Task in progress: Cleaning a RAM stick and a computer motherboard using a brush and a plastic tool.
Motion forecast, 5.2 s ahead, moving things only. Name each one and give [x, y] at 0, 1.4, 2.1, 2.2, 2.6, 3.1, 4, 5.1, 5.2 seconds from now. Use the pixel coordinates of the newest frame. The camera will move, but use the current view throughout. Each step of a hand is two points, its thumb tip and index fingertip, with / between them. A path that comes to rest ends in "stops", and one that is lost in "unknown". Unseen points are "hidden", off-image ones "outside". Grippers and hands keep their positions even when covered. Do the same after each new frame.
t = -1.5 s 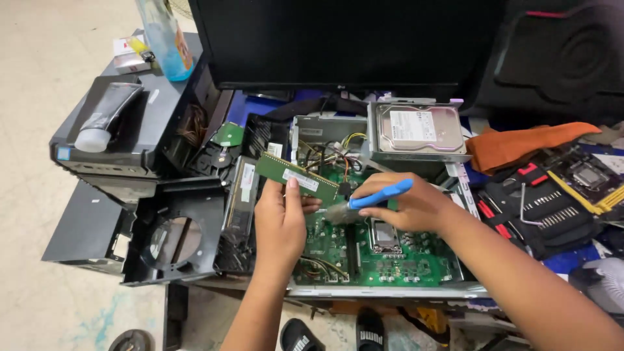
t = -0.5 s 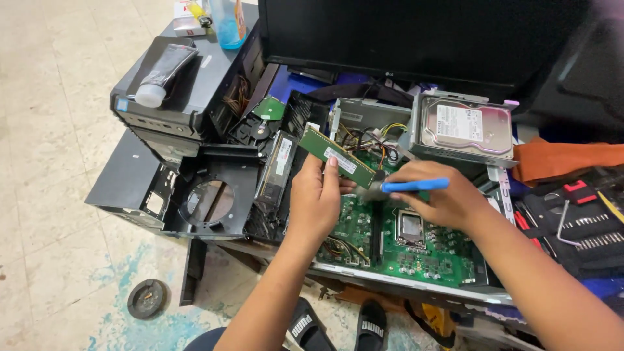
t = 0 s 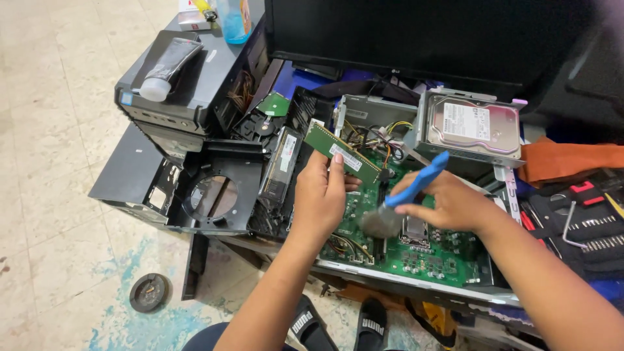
blue-handled brush: [405, 195] [409, 206] [410, 227] [408, 221] [404, 223] [401, 220] [402, 218] [399, 209] [403, 213]
right hand: [396, 209]/[391, 196] [397, 224]/[385, 212] [379, 254]/[386, 236] [377, 244]/[386, 228] [374, 234]/[384, 230] [373, 229]/[390, 222] [377, 223]/[389, 218] [378, 217]/[388, 213] [379, 216]/[390, 213]

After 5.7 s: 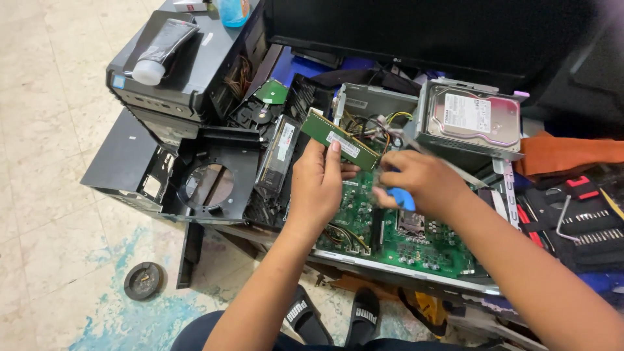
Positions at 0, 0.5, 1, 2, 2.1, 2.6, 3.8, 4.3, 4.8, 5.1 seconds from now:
blue-handled brush: [396, 194] [400, 199] [401, 206] [408, 204] [402, 192] [412, 199] [406, 185] [430, 166] [446, 159] [440, 161]
left hand: [331, 148]/[335, 138] [330, 148]/[335, 137] [331, 148]/[335, 136] [330, 147]/[335, 138] [330, 148]/[336, 138] [331, 147]/[334, 137] [332, 147]/[335, 135] [327, 148]/[337, 142] [332, 144]/[336, 158] [332, 145]/[338, 152]
right hand: [377, 197]/[385, 194] [374, 204]/[385, 202] [377, 207]/[387, 204] [382, 209]/[383, 205] [381, 199]/[385, 196] [383, 208]/[388, 204] [384, 170]/[396, 166] [405, 149]/[413, 150] [415, 142]/[422, 142] [409, 153]/[418, 150]

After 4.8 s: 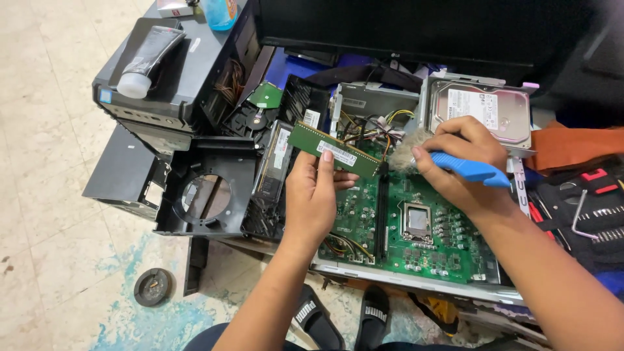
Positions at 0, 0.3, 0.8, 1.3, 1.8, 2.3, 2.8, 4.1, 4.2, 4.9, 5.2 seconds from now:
blue-handled brush: [450, 164] [444, 166] [409, 210] [406, 211] [398, 205] [402, 228] [412, 208] [407, 205] [408, 204] [405, 224] [405, 228]
left hand: [327, 154]/[333, 168] [327, 154]/[335, 161] [322, 157]/[333, 152] [323, 157]/[332, 150] [325, 155]/[334, 147] [321, 154]/[331, 148] [320, 157]/[328, 150] [323, 155]/[330, 147] stops
right hand: [416, 148]/[423, 146] [410, 159]/[420, 154] [381, 199]/[395, 193] [378, 208]/[391, 195] [375, 210]/[379, 197] [377, 259]/[375, 231] [386, 241]/[391, 213] [390, 222]/[387, 197] [395, 217]/[390, 192] [391, 236]/[382, 213] [388, 235]/[380, 215]

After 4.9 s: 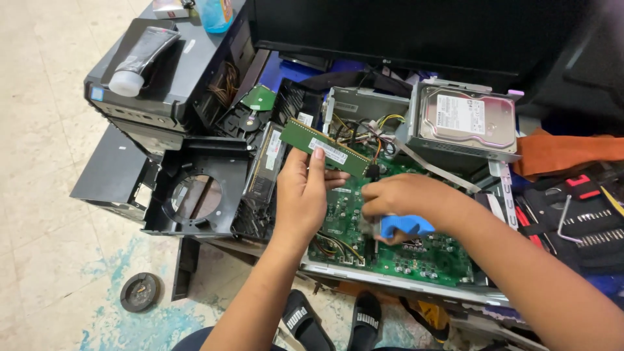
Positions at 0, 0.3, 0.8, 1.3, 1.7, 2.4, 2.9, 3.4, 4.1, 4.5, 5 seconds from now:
blue-handled brush: [395, 225] [395, 229] [396, 217] [410, 207] [406, 209] [402, 201] [405, 205] [396, 204] [404, 210] [393, 225] [459, 217]
left hand: [314, 154]/[323, 147] [314, 155]/[322, 146] [315, 154]/[323, 146] [317, 153]/[317, 131] [316, 155]/[315, 131] [318, 156]/[318, 135] [318, 155]/[317, 132] [318, 154]/[316, 129] [318, 155]/[317, 133] [319, 155]/[315, 130] [323, 152]/[330, 158]
right hand: [381, 237]/[372, 215] [378, 237]/[371, 217] [384, 230]/[375, 202] [379, 224]/[368, 200] [379, 220]/[371, 196] [382, 214]/[372, 183] [375, 226]/[367, 203] [378, 213]/[372, 190] [378, 220]/[374, 196] [376, 245]/[374, 231] [413, 240]/[405, 239]

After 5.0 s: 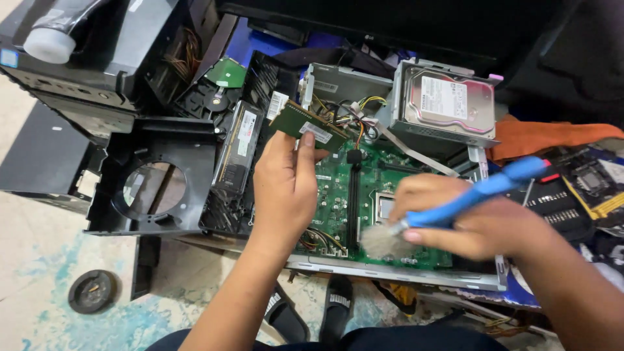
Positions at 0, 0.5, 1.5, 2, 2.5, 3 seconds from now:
blue-handled brush: [450, 208] [475, 253] [453, 196] [453, 190] [443, 207] [425, 164]
left hand: [305, 140]/[312, 147] [310, 145]/[318, 150] [311, 144]/[317, 154] [307, 146]/[310, 125] stops
right hand: [404, 234]/[393, 232] [446, 240]/[440, 246] [443, 176]/[438, 194] [436, 176]/[432, 180] [428, 196]/[429, 203] [409, 154]/[419, 161]

